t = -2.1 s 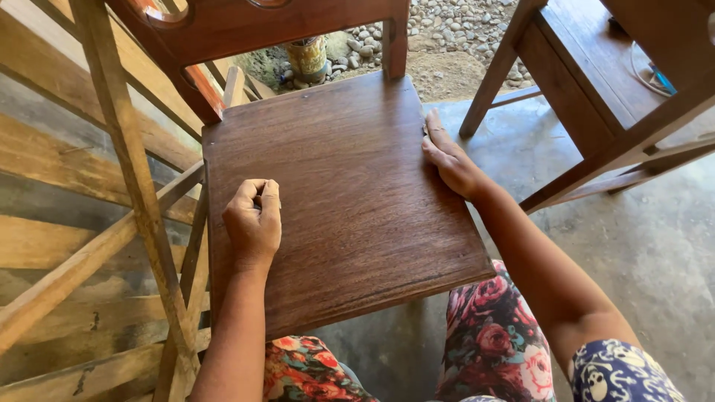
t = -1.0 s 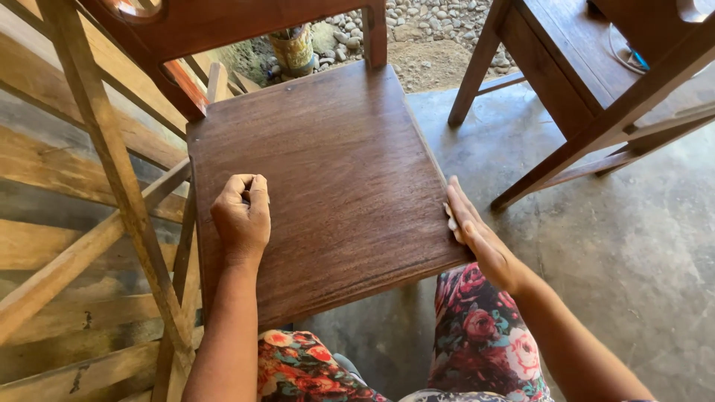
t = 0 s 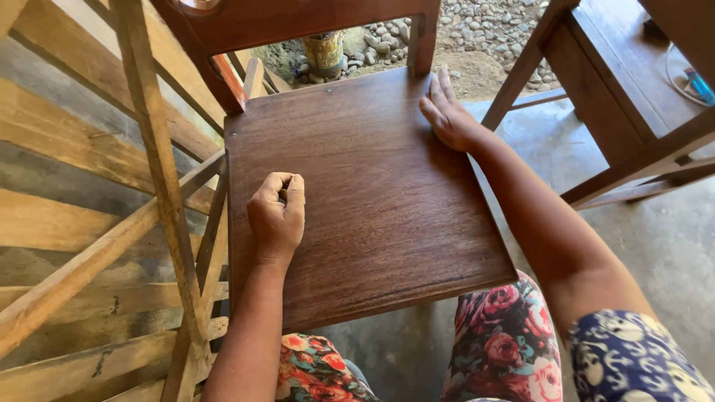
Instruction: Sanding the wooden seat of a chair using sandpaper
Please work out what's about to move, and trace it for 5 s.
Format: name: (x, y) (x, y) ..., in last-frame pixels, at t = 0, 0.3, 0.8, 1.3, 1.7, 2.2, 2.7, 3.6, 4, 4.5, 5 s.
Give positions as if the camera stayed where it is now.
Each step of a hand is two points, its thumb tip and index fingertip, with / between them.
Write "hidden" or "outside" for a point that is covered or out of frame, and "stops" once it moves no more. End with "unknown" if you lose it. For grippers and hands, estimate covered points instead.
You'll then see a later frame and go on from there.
folded sandpaper piece: hidden hidden hidden (461, 149) (497, 247) (494, 252) (501, 272) (514, 309) (512, 280) (446, 282) (390, 284)
small crumpled sandpaper wad: (284, 194) (284, 191) (280, 198) (283, 197) (282, 198) (286, 197) (290, 202) (299, 202) (287, 204) (279, 211) (251, 277)
left hand: (296, 180)/(298, 184) (296, 178)/(301, 185) (293, 185)/(299, 191) (297, 183)/(302, 190) (295, 185)/(301, 191) (299, 181)/(303, 189) (302, 186)/(307, 191) (311, 188)/(313, 195) (300, 190)/(303, 196) (293, 195)/(296, 200) (242, 251)/(254, 252)
right hand: (424, 101)/(432, 73) (423, 95)/(438, 71) (452, 128)/(443, 105) (469, 149)/(457, 119) (513, 248)/(485, 204) (508, 253)/(488, 207) (474, 199)/(467, 159) (524, 317)/(520, 260) (508, 295)/(517, 259) (419, 320)/(440, 267) (415, 318)/(410, 287)

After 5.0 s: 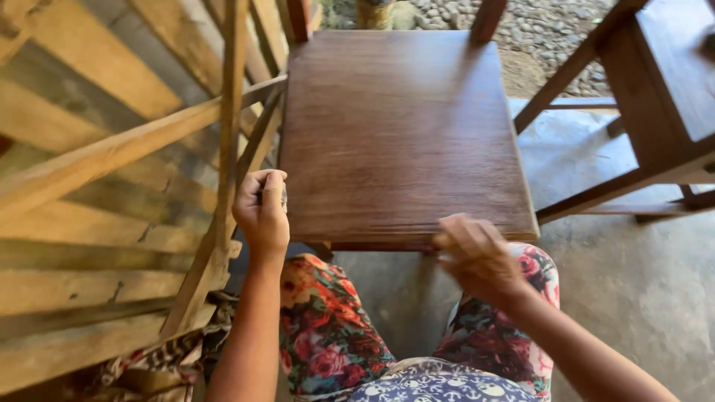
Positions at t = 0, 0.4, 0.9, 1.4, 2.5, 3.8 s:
wooden chair with slotted backrest: (400, 128) (400, 128) (400, 128) (400, 128) (400, 128) (469, 127)
folded sandpaper piece: (406, 225) (366, 225) (368, 220) (506, 236) hidden hidden
left hand: (276, 171)/(286, 174) (274, 172)/(285, 176) (270, 174)/(279, 178) (268, 185)/(274, 191) outside outside
right hand: (425, 262)/(425, 229) (331, 256)/(328, 230) (329, 262)/(328, 228) (439, 260)/(442, 219) (553, 156)/(537, 126) (288, 130)/(298, 117)

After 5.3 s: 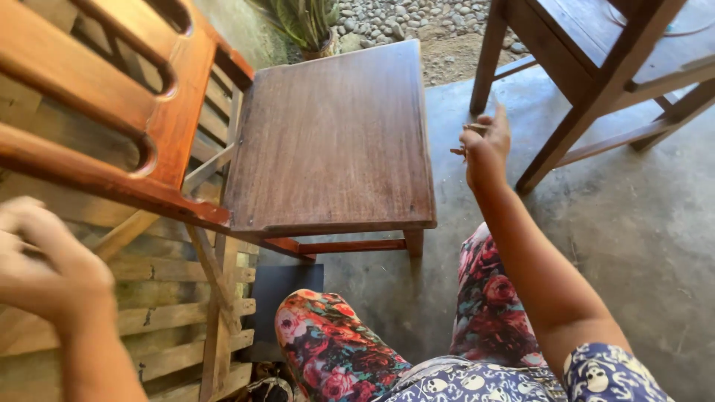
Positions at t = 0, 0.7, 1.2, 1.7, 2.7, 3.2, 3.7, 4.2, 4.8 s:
folded sandpaper piece: (474, 132) (459, 199) (415, 210) (433, 238) (426, 167) (418, 164) (415, 237) (425, 246) (436, 183)
small crumpled sandpaper wad: hidden (286, 234) (297, 240) (304, 242) (312, 233) (308, 230) (309, 230) (307, 230) (303, 243)
left hand: (65, 227)/(90, 230) (304, 220)/(305, 217) (312, 224)/(313, 219) (315, 225)/(317, 219) (324, 217)/(324, 217) (318, 216)/(319, 213) (319, 215)/(320, 214) (319, 211)/(320, 210) (317, 219)/(316, 218)
right hand: (461, 135)/(498, 107) (481, 190)/(472, 176) (422, 227)/(417, 192) (435, 252)/(425, 223) (431, 148)/(460, 115) (425, 143)/(450, 106) (415, 216)/(430, 175) (427, 229)/(449, 188) (437, 164)/(442, 128)

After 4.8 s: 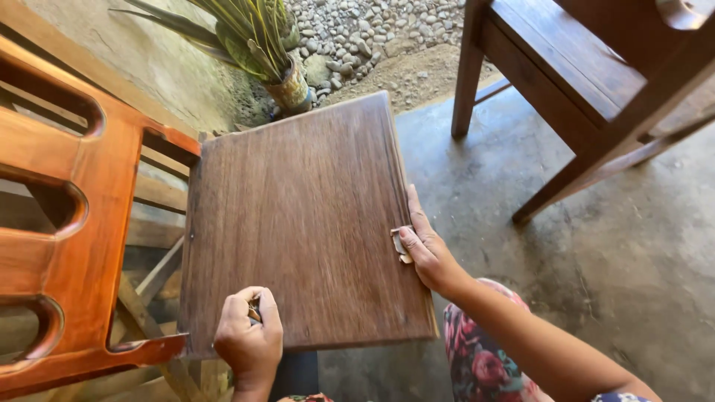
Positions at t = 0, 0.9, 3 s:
folded sandpaper piece: (402, 243) (422, 309) (494, 132)
small crumpled sandpaper wad: (255, 309) (263, 272) (282, 297)
left hand: (263, 294)/(262, 293) (265, 271)/(262, 273) outside
right hand: (402, 223)/(409, 179) (424, 294)/(437, 242) (502, 130)/(492, 123)

